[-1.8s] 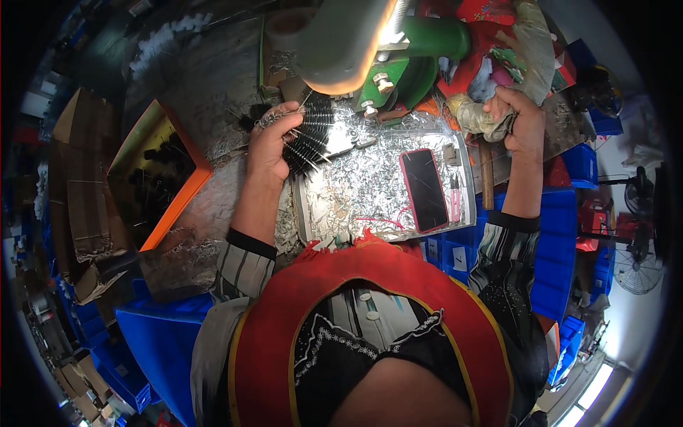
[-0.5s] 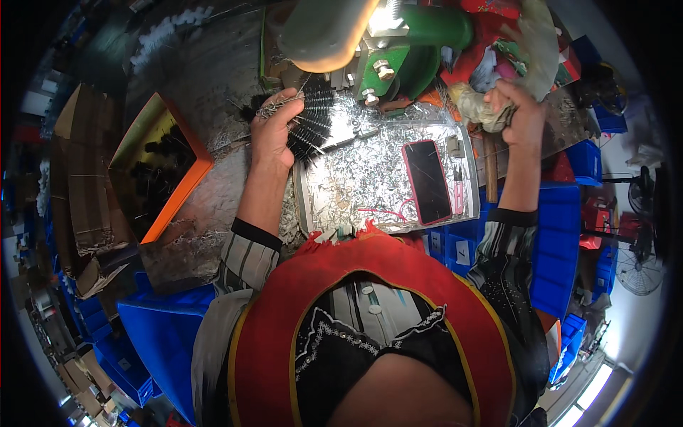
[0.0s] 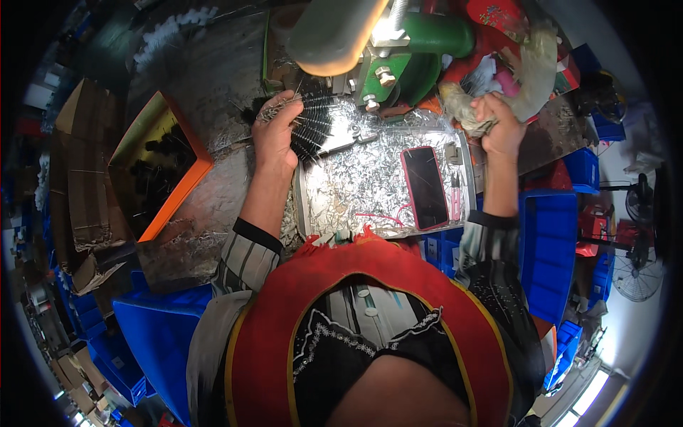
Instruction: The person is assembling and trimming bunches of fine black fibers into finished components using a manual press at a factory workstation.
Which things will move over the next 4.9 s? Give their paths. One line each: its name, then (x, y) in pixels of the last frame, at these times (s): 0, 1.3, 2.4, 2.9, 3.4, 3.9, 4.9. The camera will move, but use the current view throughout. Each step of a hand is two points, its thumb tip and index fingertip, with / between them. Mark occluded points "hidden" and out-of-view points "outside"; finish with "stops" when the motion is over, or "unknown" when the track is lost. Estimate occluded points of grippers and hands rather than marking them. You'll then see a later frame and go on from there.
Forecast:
left hand: (302, 104)/(292, 92) (304, 112)/(294, 95) (307, 100)/(299, 88) (305, 96)/(296, 86) (304, 101)/(297, 91) (306, 98)/(300, 87) (291, 95)/(282, 89)
right hand: (493, 96)/(492, 99) (487, 95)/(497, 73) (496, 91)/(495, 93) (502, 89)/(501, 95) (505, 80)/(505, 92) (494, 97)/(494, 100) (512, 69)/(511, 79)

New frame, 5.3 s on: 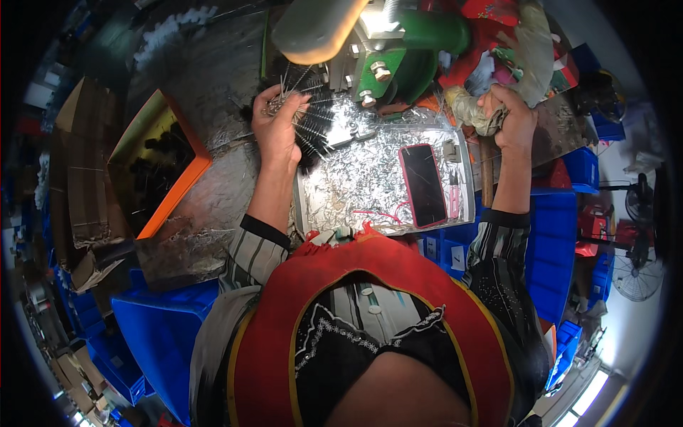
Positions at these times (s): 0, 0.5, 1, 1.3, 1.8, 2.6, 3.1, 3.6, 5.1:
bunch of black wire-stem brushes: (302, 107) (299, 108) (301, 105) (297, 99) (301, 97) (299, 91) (297, 92) (290, 93) (302, 89)
left hand: (298, 93)/(283, 86) (294, 87)/(281, 84) (302, 94)/(282, 90) (296, 89)/(276, 90) (301, 84)/(281, 85) (298, 79)/(277, 84) (289, 83)/(270, 90) (287, 78)/(270, 86) (298, 82)/(277, 82)
right hand: (497, 83)/(500, 100) (504, 79)/(504, 86) (501, 82)/(500, 92) (502, 80)/(505, 98) (492, 88)/(488, 97) (493, 86)/(494, 98) (502, 82)/(502, 92) (500, 83)/(500, 90) (484, 95)/(484, 100)

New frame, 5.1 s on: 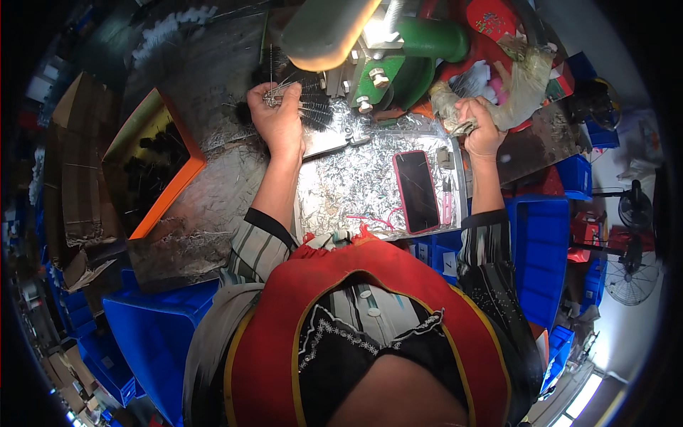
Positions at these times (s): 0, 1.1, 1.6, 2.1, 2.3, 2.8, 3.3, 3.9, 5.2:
bunch of black wire-stem brushes: (297, 94) (289, 86) (285, 81) (286, 80) (277, 78) (279, 72) (247, 79) (174, 351) (159, 338)
cloth-wrapped press handwheel: (502, 88) (504, 70) (502, 83) (502, 81) (501, 75) (498, 66) (492, 70) stops
small clump of black brushes: hidden hidden (248, 117) (248, 117) (248, 117) (248, 117) (248, 117) (248, 117) (233, 135)
left hand: (293, 87)/(272, 87) (281, 74)/(261, 82) (287, 69)/(267, 76) (284, 68)/(264, 76) (279, 64)/(260, 72) (285, 55)/(267, 64) (255, 68)/(232, 78) (166, 355)/(165, 359) (252, 146)/(252, 139)
right hand: (477, 101)/(476, 106) (506, 66)/(514, 87) (489, 97)/(486, 110) (481, 94)/(481, 98) (486, 96)/(485, 104) (500, 92)/(500, 98) (472, 112)/(469, 103) (313, 137)/(316, 131) (312, 163)/(322, 171)

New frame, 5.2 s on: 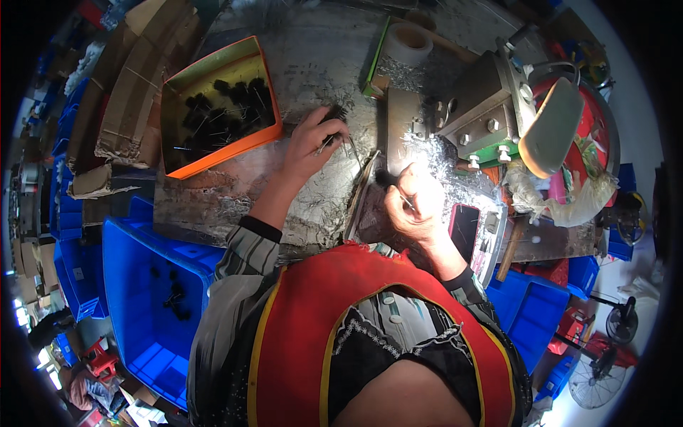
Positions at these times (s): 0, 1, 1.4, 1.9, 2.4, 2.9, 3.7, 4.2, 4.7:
bunch of black wire-stem brushes: (245, 105) (245, 105) (254, 114) (227, 63) (300, 103) (304, 157) (300, 162) (308, 164) (318, 168)
left hand: (339, 139)/(344, 133) (158, 185)/(154, 155) (248, 105)/(268, 99) (216, 65)/(223, 55) (272, 112)/(280, 98) (296, 160)/(306, 143) (311, 148)/(311, 132) (324, 162)/(313, 134) (325, 167)/(322, 143)
right hand: (398, 185)/(406, 197) (311, 142)/(316, 146) (267, 150)/(269, 140) (268, 121)/(274, 125) (313, 126)/(351, 105) (333, 161)/(331, 155) (331, 123)/(340, 127) (310, 144)/(321, 142) (340, 126)/(349, 121)

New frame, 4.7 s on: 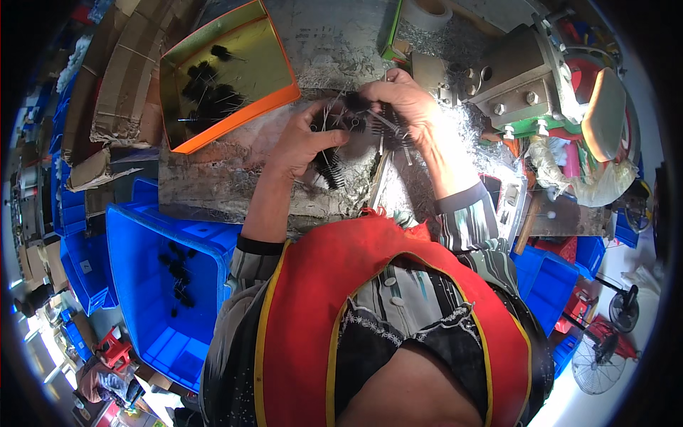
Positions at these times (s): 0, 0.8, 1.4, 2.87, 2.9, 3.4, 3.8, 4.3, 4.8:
bunch of black wire-stem brushes: (339, 133) (345, 141) (296, 144) (316, 126) (317, 124) (305, 128) (346, 96) (388, 107) (397, 106)
left hand: (346, 133)/(341, 108) (344, 128)/(341, 116) (308, 129)/(290, 111) (345, 130)/(337, 115) (345, 131)/(337, 114) (337, 137)/(328, 113) (346, 79)/(350, 78) (394, 91)/(386, 91) (381, 89)/(370, 87)
right hand: (364, 89)/(371, 84) (347, 107)/(344, 116) (347, 129)/(345, 124) (316, 107)/(306, 104) (315, 110)/(310, 109) (298, 131)/(295, 115) (345, 125)/(351, 76) (386, 114)/(403, 83) (425, 132)/(436, 99)

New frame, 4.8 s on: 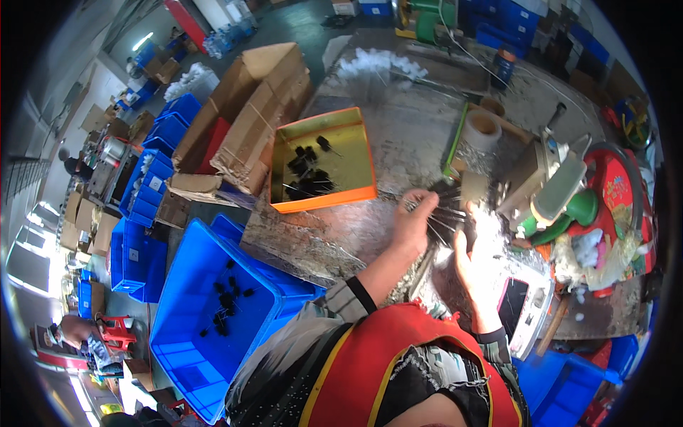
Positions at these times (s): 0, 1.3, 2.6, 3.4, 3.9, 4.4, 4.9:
bunch of black wire-stem brushes: (443, 211) (448, 229) (457, 218) (454, 219) (456, 219) stops
left hand: (433, 198)/(426, 195) (445, 206)/(451, 199) (461, 204)/(464, 196) (460, 202)/(464, 191) (467, 203)/(467, 188) (472, 203)/(472, 189) (465, 198)/(462, 188)
right hand: (460, 233)/(470, 207) (580, 254)/(578, 259) (587, 255)/(585, 258) (584, 257)/(580, 264) (606, 242)/(604, 258) (608, 245)/(605, 261) (597, 252)/(594, 259)

